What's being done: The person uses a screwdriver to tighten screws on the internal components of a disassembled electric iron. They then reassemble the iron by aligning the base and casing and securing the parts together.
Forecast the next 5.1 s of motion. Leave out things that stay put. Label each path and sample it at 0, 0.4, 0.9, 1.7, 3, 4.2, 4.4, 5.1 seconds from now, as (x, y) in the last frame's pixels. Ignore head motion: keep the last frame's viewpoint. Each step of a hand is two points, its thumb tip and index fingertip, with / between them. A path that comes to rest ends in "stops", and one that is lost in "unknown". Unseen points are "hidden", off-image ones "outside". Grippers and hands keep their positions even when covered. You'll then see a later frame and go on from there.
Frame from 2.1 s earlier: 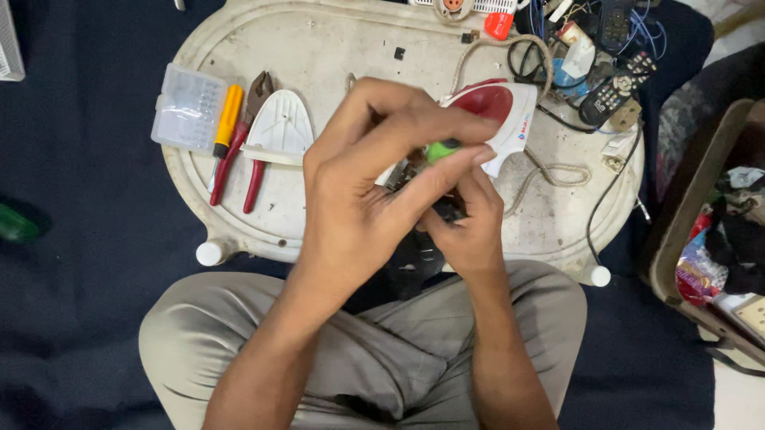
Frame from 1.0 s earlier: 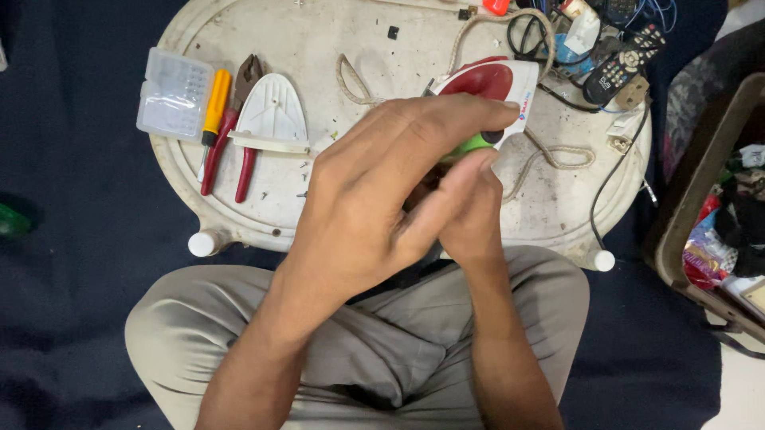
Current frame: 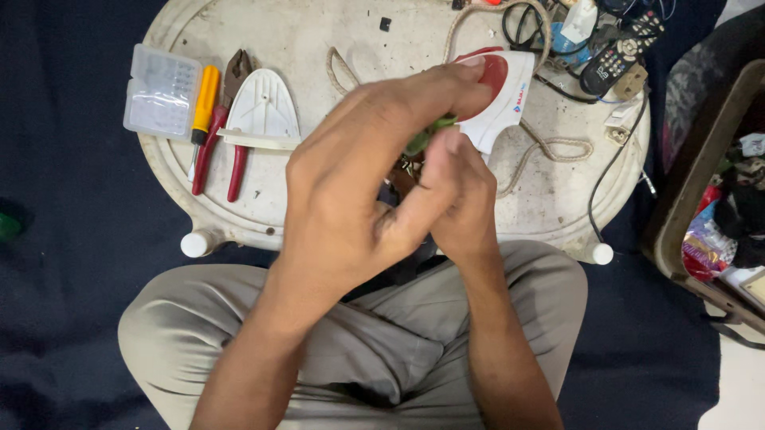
green-handled screwdriver: (426, 136) (430, 122) (423, 140) hidden (397, 95) (405, 110) (422, 126) (408, 110)
grey metal soleplate: (402, 174) (388, 158) (390, 168) hidden hidden (381, 153) (385, 163) (380, 149)
left hand: (457, 137)/(464, 91) (445, 135)/(450, 85) (468, 139)/(458, 88) (452, 160)/(463, 127) (418, 109)/(392, 56) (433, 119)/(420, 86) (450, 133)/(431, 86) (439, 121)/(396, 67)
right hand: (418, 159)/(423, 142) (410, 174)/(423, 152) (415, 171)/(427, 145) (409, 173)/(430, 151) (389, 179)/(407, 153) (399, 178)/(416, 148) (402, 179)/(417, 134) (400, 181)/(414, 145)

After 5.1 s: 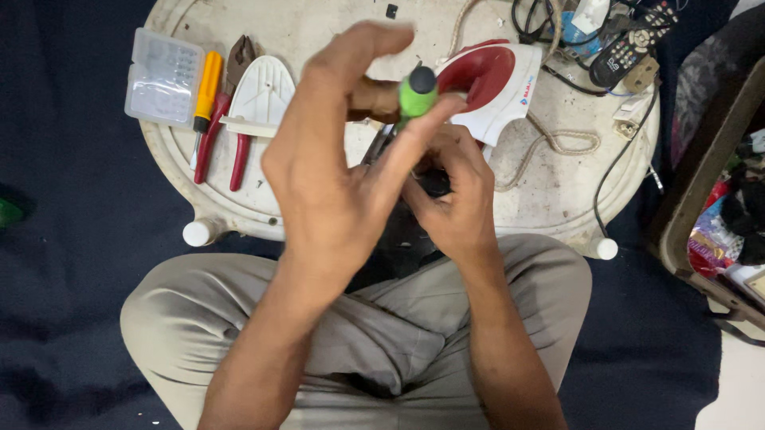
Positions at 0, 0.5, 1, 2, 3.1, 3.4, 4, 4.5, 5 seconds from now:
green-handled screwdriver: (415, 100) (412, 111) (429, 108) (423, 122) (436, 109) (434, 110) hidden hidden hidden
grey metal soleplate: (382, 141) (387, 137) (386, 150) hidden hidden hidden hidden hidden (403, 113)
left hand: (447, 112)/(403, 55) (437, 127)/(426, 75) (455, 113)/(413, 81) (447, 141)/(445, 91) (434, 132)/(447, 62) (462, 102)/(455, 101) (439, 87)/(437, 143) (431, 101)/(459, 133) (452, 128)/(484, 137)
right hand: (403, 174)/(417, 137) (401, 171)/(416, 137) (401, 173)/(411, 132) (396, 176)/(422, 145) (414, 163)/(430, 137) (424, 140)/(420, 123) (399, 183)/(416, 145) (413, 164)/(435, 114) (394, 186)/(419, 155)

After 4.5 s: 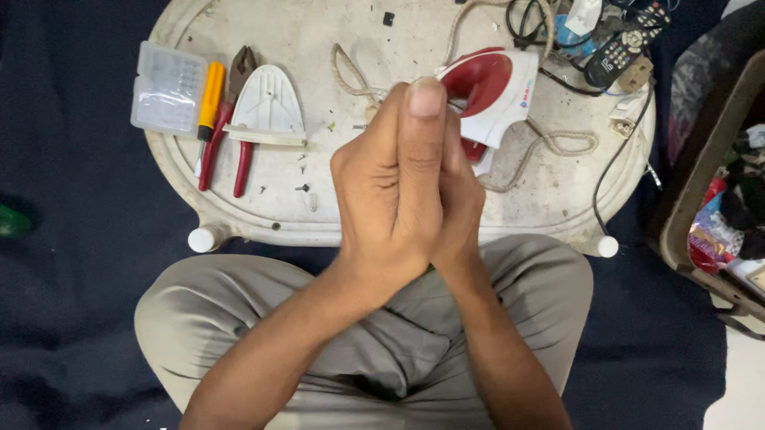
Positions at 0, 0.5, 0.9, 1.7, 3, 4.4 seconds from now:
green-handled screwdriver: hidden hidden hidden (225, 139) (346, 154) (344, 264)
grey metal soleplate: hidden (402, 117) (403, 121) (391, 136) (390, 108) (377, 121)
black plastic base cover: (403, 233) (403, 233) (403, 233) (403, 233) (403, 233) (417, 177)
left hand: (422, 104)/(451, 134) (444, 129)/(476, 137) (460, 141)/(441, 196) (164, 106)/(183, 89) (365, 137)/(352, 118) (444, 240)/(421, 192)
right hand: (411, 166)/(433, 117) (394, 187)/(418, 158) (400, 197)/(415, 173) (396, 177)/(406, 165) (488, 163)/(519, 148) (441, 150)/(459, 143)

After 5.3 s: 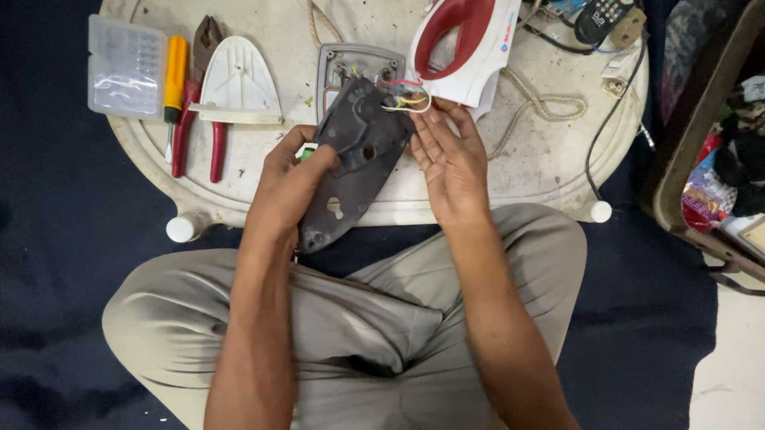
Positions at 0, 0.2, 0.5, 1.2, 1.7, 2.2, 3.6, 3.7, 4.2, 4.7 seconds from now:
green-handled screwdriver: (307, 156) (307, 160) (306, 165) hidden hidden (307, 169) (389, 164) (380, 152) (296, 175) (352, 139)
red and white iron casing: (464, 50) (463, 45) (464, 47) (461, 62) (461, 68) (461, 68) (454, 71) stops
black plastic base cover: (355, 161) (355, 161) (354, 165) (354, 173) (357, 167) (359, 164) (305, 155) stops
left hand: (332, 157)/(333, 145) (331, 158)/(334, 153) (331, 161)/(331, 156) (335, 157)/(334, 161) (339, 161)/(340, 160) (341, 160)/(340, 161) (403, 143)/(387, 118) (395, 132)/(370, 104) (376, 111)/(372, 85) (385, 109)/(371, 96)
right hand: (435, 118)/(437, 98) (429, 119)/(445, 88) (432, 115)/(446, 92) (439, 123)/(434, 120) (405, 139)/(406, 113) (422, 125)/(408, 118) (457, 131)/(460, 128) (458, 133)/(459, 129) (456, 129)/(450, 112) (451, 118)/(436, 99)

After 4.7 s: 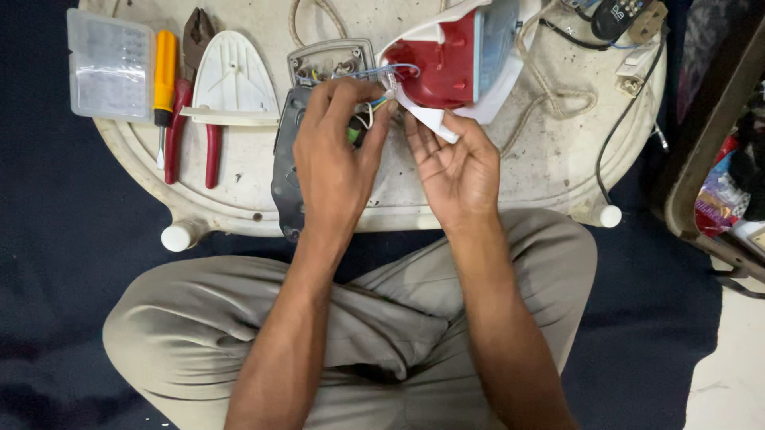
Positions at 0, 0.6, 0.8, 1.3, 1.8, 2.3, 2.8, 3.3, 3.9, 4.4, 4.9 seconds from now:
green-handled screwdriver: (353, 136) (357, 145) (358, 142) (341, 120) (357, 137) (358, 135) (282, 171) (363, 133) (276, 160) (372, 124) (356, 123)
red and white iron casing: (454, 62) (459, 59) (461, 59) (482, 56) (495, 57) (501, 54) (519, 54) (504, 51) (509, 55) (468, 55) (447, 60)
left hand: (388, 105)/(373, 91) (394, 110)/(389, 84) (393, 111)/(390, 72) (375, 86)/(370, 70) (389, 119)/(385, 82) (397, 113)/(384, 75) (384, 117)/(380, 86) (404, 126)/(370, 49) (390, 102)/(378, 91) (408, 89)/(398, 69) (382, 77)/(380, 64)
right hand: (455, 114)/(438, 93) (424, 129)/(405, 99) (421, 129)/(414, 93) (419, 144)/(423, 104) (425, 131)/(421, 98) (433, 128)/(426, 91) (439, 128)/(451, 96) (434, 134)/(433, 98) (431, 135)/(437, 100) (423, 120)/(416, 95) (454, 117)/(444, 122)

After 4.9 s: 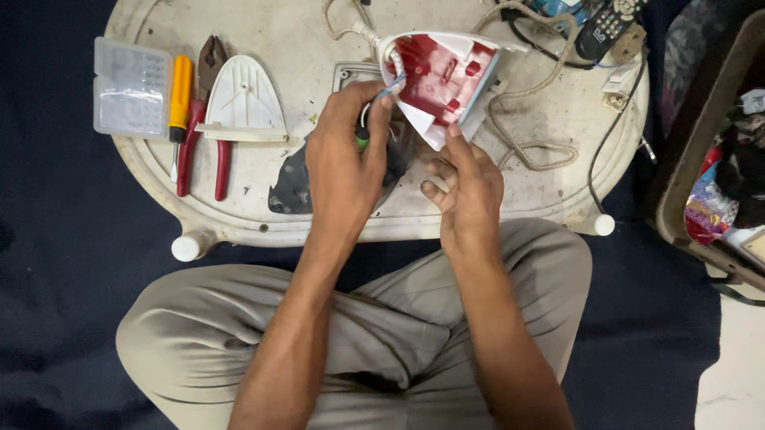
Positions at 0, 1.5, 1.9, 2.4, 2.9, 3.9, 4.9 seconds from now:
green-handled screwdriver: (360, 141) (293, 193) (291, 189) (338, 142) (329, 138) (357, 137) (343, 134)
red and white iron casing: (445, 81) (422, 98) (420, 101) (422, 115) stops
left hand: (383, 98)/(382, 87) (382, 109)/(373, 77) (386, 120)/(381, 84) (362, 135)/(342, 79) (350, 116)/(339, 60) (387, 102)/(373, 83) (389, 109)/(382, 79)
right hand: (452, 134)/(443, 138) (455, 135)/(462, 112) (455, 133)/(459, 116) (464, 135)/(467, 117) (455, 131)/(462, 114) (459, 133)/(470, 118) (455, 133)/(462, 119)

